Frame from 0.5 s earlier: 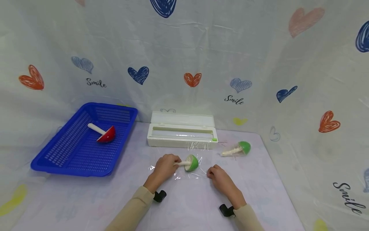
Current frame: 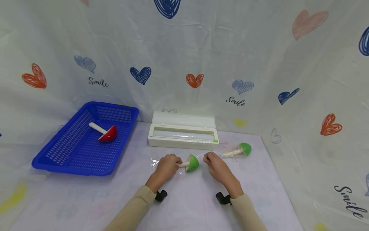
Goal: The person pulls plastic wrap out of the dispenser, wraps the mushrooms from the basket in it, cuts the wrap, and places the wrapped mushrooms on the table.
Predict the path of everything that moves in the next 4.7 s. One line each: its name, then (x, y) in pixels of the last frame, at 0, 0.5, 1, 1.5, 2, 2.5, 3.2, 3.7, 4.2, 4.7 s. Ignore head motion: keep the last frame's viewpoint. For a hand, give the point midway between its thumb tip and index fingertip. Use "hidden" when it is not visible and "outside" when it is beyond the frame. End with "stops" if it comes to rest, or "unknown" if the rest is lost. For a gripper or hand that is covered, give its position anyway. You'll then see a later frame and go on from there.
green-capped toy mushroom: (189, 164) (187, 163) (183, 164) (181, 163) (180, 163) (180, 163) (182, 157) (182, 153) (180, 151) (182, 148)
clear plastic wrap sheet: (184, 161) (183, 161) (179, 164) (174, 163) (174, 159) (175, 161) (178, 156) (176, 152) (175, 150) (175, 146)
left hand: (178, 167) (178, 166) (166, 167) (150, 182) (156, 165) (161, 162) (165, 166) (163, 155) (164, 153) (165, 152)
right hand: (204, 163) (192, 158) (188, 160) (187, 160) (186, 159) (186, 159) (192, 157) (190, 155) (188, 153) (187, 148)

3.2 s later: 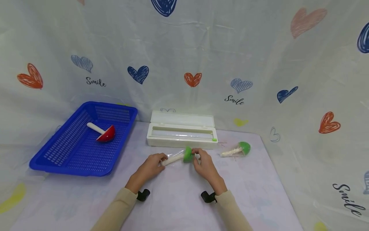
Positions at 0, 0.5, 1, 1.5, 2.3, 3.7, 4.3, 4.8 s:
green-capped toy mushroom: (181, 157) (181, 153) (179, 150) (180, 148) (185, 149) (191, 147) (193, 146) (194, 145)
clear plastic wrap sheet: (176, 156) (175, 151) (174, 149) (174, 145) (178, 146) (182, 142) (183, 140) (184, 140)
left hand: (164, 165) (162, 155) (162, 153) (164, 152) (165, 154) (170, 152) stops
right hand: (191, 156) (189, 154) (186, 152) (186, 148) (191, 150) (199, 148) (201, 147) (203, 146)

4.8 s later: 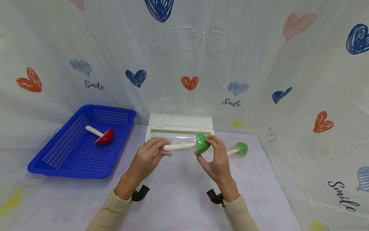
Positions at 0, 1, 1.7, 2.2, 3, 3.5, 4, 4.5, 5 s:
green-capped toy mushroom: (192, 145) (189, 163) (183, 165) (181, 157) (184, 153) (189, 153) stops
clear plastic wrap sheet: (182, 141) (182, 158) (178, 163) (177, 154) (182, 150) (199, 150) stops
left hand: (168, 150) (166, 169) (162, 169) (167, 162) (173, 155) (196, 142) (209, 140) stops
right hand: (201, 147) (196, 166) (187, 165) (184, 156) (209, 140) stops

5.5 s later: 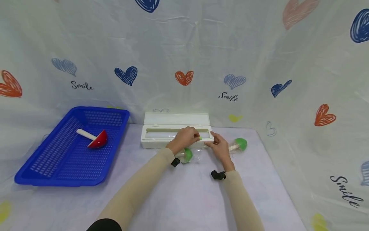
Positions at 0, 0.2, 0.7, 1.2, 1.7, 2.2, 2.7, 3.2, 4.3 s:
small green slide cutter: (201, 138) (201, 137) (201, 138) (193, 138) (190, 139) (187, 139) (183, 139) (182, 139) (178, 138)
left hand: (198, 140) (199, 139) (198, 141) (192, 140) (189, 141) (186, 141) (182, 141) (181, 141) (176, 141)

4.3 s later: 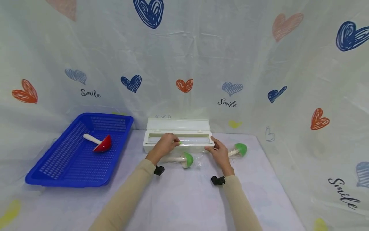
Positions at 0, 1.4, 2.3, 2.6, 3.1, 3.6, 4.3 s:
small green slide cutter: (179, 142) (162, 143) (146, 142) stops
left hand: (177, 145) (160, 144) (143, 142) (160, 150) (171, 160) (167, 163) (166, 172)
right hand: (207, 143) (207, 143) (207, 143) (207, 142) (192, 159) (190, 163) (191, 164)

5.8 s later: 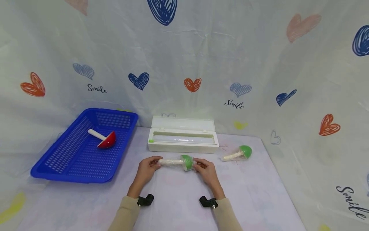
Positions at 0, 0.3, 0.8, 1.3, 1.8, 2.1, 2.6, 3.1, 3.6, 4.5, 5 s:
green-capped toy mushroom: (180, 163) (182, 161) (183, 161) (186, 163) (191, 165) (205, 166) (232, 167) (247, 165) stops
clear plastic wrap sheet: (178, 163) (180, 161) (181, 162) (184, 163) (188, 166) (203, 166) (230, 167) (245, 165) (248, 166) stops
left hand: (159, 163) (160, 163) (163, 165) (165, 168) (171, 173) (184, 171) (211, 171) (224, 171) (214, 166) (172, 142) (167, 144)
right hand: (192, 163) (194, 163) (195, 163) (197, 161) (203, 165) (218, 168) (246, 169) (262, 168) (263, 163) (213, 140) (199, 144)

